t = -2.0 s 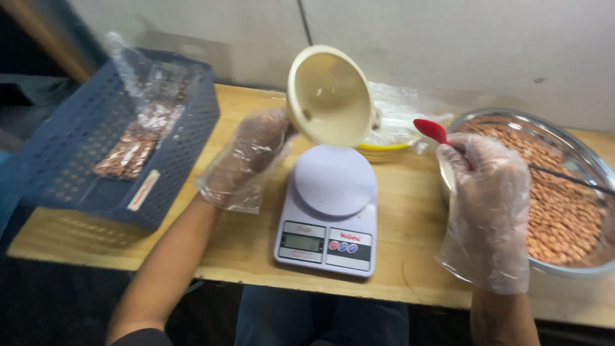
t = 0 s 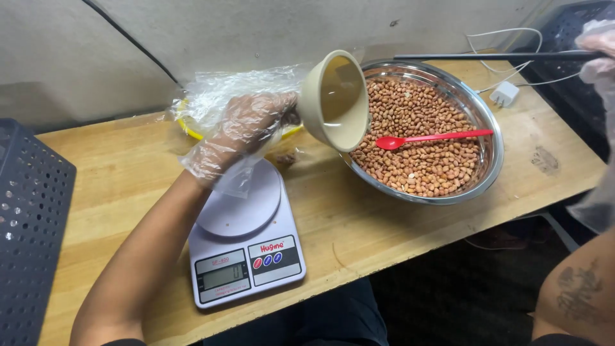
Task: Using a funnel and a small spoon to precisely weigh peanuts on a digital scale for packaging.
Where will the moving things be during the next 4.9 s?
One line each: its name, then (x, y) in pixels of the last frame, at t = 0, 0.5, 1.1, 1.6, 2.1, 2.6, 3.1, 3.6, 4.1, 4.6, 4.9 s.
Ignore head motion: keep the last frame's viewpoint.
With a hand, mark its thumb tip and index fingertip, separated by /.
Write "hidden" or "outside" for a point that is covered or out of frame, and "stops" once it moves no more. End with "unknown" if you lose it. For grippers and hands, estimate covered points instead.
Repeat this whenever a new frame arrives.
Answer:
cream plastic funnel: (332, 102) (351, 90) (325, 95) (342, 113) (359, 104) (360, 81) (394, 32) (357, 104) (355, 7) outside (354, 26)
long red spoon: (434, 137) (434, 137) (424, 139) (436, 140) (484, 67) (463, 51) outside (554, 40) (529, 57) (472, 96) (464, 103)
thin black stick: (500, 57) (477, 82) (447, 115) stops
narrow clear plastic bag: (284, 154) (287, 156) (285, 155) (291, 158) (291, 158) (291, 159) (315, 143) (299, 153) (294, 137) (273, 118) (284, 141)
left hand: (288, 120)/(287, 117) (315, 96)/(321, 111) (294, 124)/(296, 112) (312, 134)/(311, 127) (326, 109)/(317, 125) (321, 111)/(336, 111) (357, 97)/(361, 110) (324, 115)/(342, 112) (308, 53)/(317, 83) (302, 24)/(299, 39) (307, 56)/(322, 79)
right hand: (579, 62)/(566, 42) (509, 54)/(507, 50) (409, 129)/(408, 127) (421, 139)/(411, 139) (447, 80)/(453, 73) (427, 65)/(435, 49) outside (525, 20)/(533, 12) (500, 50)/(509, 41) (446, 95)/(451, 88) (437, 111)/(445, 97)

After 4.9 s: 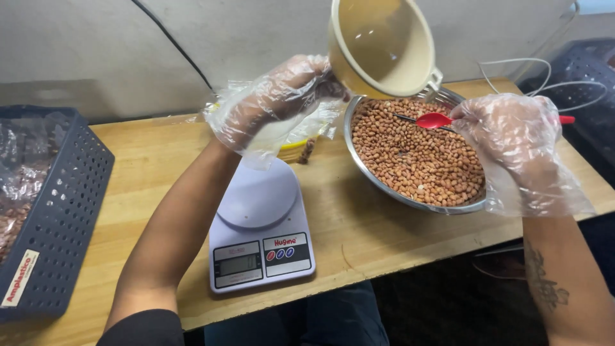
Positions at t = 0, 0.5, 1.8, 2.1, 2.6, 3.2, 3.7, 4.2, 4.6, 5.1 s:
cream plastic funnel: (381, 46) (366, 129) (366, 65) (381, 1) (378, 10) (352, 120) (369, 122) (367, 124) (367, 85) (339, 19)
long red spoon: (476, 121) (458, 152) (534, 64) (536, 68) (494, 113) (471, 147) (477, 106) (443, 106) (469, 75) (508, 83)
narrow clear plastic bag: (309, 142) (330, 156) (336, 155) (326, 121) (346, 129) hidden hidden hidden (338, 151) (337, 143)
left hand: (338, 69)/(348, 90) (322, 150)/(340, 127) (335, 96)/(358, 116) (365, 48)/(371, 61) (361, 54)/(361, 63) (336, 136)/(336, 142) (341, 149)/(344, 155) (346, 152)/(347, 154) (343, 126)/(343, 134) (328, 74)/(345, 78)
right hand: (450, 128)/(458, 116) (441, 154)/(438, 148) (509, 58)/(511, 53) (519, 66)/(521, 56) (465, 118)/(471, 108) (450, 142)/(444, 142) (444, 107)/(456, 110) (416, 112)/(436, 105) (436, 68)/(464, 79) (486, 71)/(492, 85)

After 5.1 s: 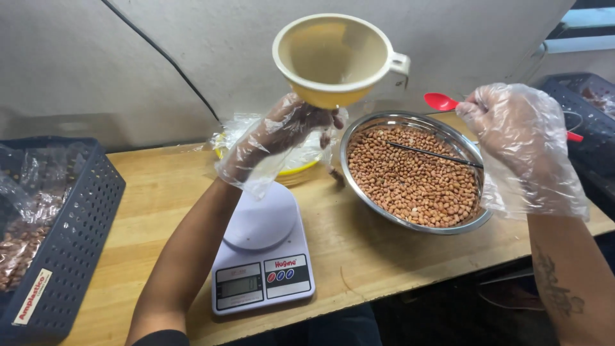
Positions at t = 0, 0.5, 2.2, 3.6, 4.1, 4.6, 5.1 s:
cream plastic funnel: (332, 60) (369, 42) (384, 161) stops
long red spoon: (480, 112) (423, 180) stops
narrow clear plastic bag: (332, 165) (315, 171) (231, 152) (230, 212) (232, 215) (232, 215) (237, 211)
left hand: (322, 106)/(337, 109) (340, 85)/(342, 100) (136, 114)/(191, 108) (110, 165)/(120, 155) (197, 171)/(186, 163) (219, 200)/(203, 190) (210, 215)/(208, 210)
right hand: (460, 103)/(468, 114) (405, 142)/(402, 137) (271, 162)/(278, 178) (266, 196)/(267, 185) (279, 157)/(283, 157) (283, 158)/(287, 159) (278, 157)/(282, 157)

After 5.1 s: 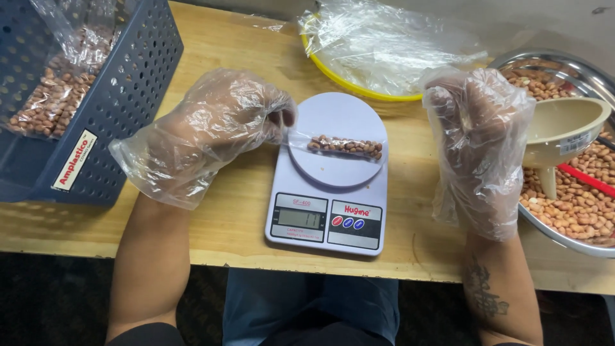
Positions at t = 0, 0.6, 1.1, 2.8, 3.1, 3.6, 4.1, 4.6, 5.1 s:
narrow clear plastic bag: (325, 143) (322, 142) (322, 142) outside (68, 100) (60, 59) hidden hidden hidden
left hand: (288, 136)/(285, 128) (294, 113)/(276, 96) (285, 108)/(270, 99) outside outside (69, 149)/(73, 77) (139, 98)/(116, 58) (367, 54)/(370, 43) (368, 41)/(359, 40)
right hand: (439, 86)/(430, 86) (429, 85)/(425, 92) (430, 93)/(441, 92) outside (96, 90)/(109, 68) (59, 61)/(63, 63) outside (517, 38)/(507, 46) (448, 79)/(454, 83)

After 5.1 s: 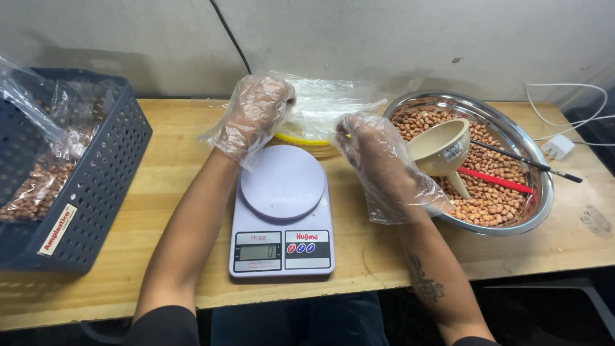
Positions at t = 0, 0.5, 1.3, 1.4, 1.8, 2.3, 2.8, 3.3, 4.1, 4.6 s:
cream plastic funnel: (440, 150) (440, 150) (440, 150) (440, 150) (440, 150) (427, 146) (404, 27) (367, 69) (352, 75) (323, 89)
narrow clear plastic bag: (315, 113) (295, 87) (318, 102) (325, 107) (320, 109) (278, 114) (226, 122) (237, 128) stops
left hand: (294, 105)/(288, 105) (267, 94)/(273, 94) (300, 105)/(293, 84) (325, 112)/(319, 100) (319, 109)/(315, 111) (279, 109)/(286, 119) (217, 114)/(242, 129) (245, 119)/(256, 123) (251, 115)/(258, 124) (248, 114)/(256, 122)
right hand: (326, 121)/(334, 123) (317, 104)/(316, 80) (333, 93)/(335, 102) (329, 95)/(330, 111) (326, 96)/(333, 106) (419, 172)/(437, 149) (408, 61)/(426, 57) (360, 107)/(385, 82) (355, 115)/(364, 101) (331, 121)/(341, 118)

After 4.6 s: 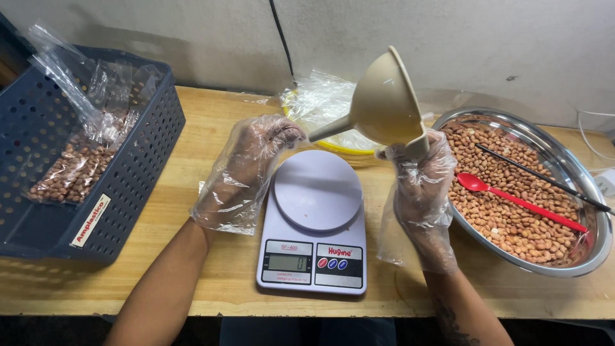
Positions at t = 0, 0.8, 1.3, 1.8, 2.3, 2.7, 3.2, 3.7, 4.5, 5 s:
cream plastic funnel: (384, 104) (351, 111) (312, 127) (327, 144) (327, 139) (330, 139) (336, 134) (333, 135) (274, 55) (303, 66)
long red spoon: (521, 203) (521, 203) (521, 203) (510, 203) (520, 185) (562, 187) (437, 106) (388, 85) (443, 55) (448, 71)
narrow clear plastic bag: (286, 137) (228, 165) (215, 134) (232, 138) (226, 136) (218, 141) (218, 147) (215, 142) (264, 142) (229, 144)
left hand: (302, 123)/(307, 133) (313, 138)/(296, 137) (274, 135)/(270, 137) (295, 152)/(296, 150) (279, 145)/(281, 147) (306, 157)/(291, 152) (301, 154)/(308, 148) (291, 151)/(297, 148) (274, 114)/(278, 117) (278, 104)/(266, 105)
right hand: (393, 142)/(403, 139) (365, 157)/(367, 155) (364, 158)/(367, 150) (497, 201)/(492, 194) (493, 184)/(484, 180) (534, 177)/(533, 176) (404, 120)/(417, 112) (351, 111)/(381, 104) (425, 40)/(423, 47) (430, 59)/(422, 57)

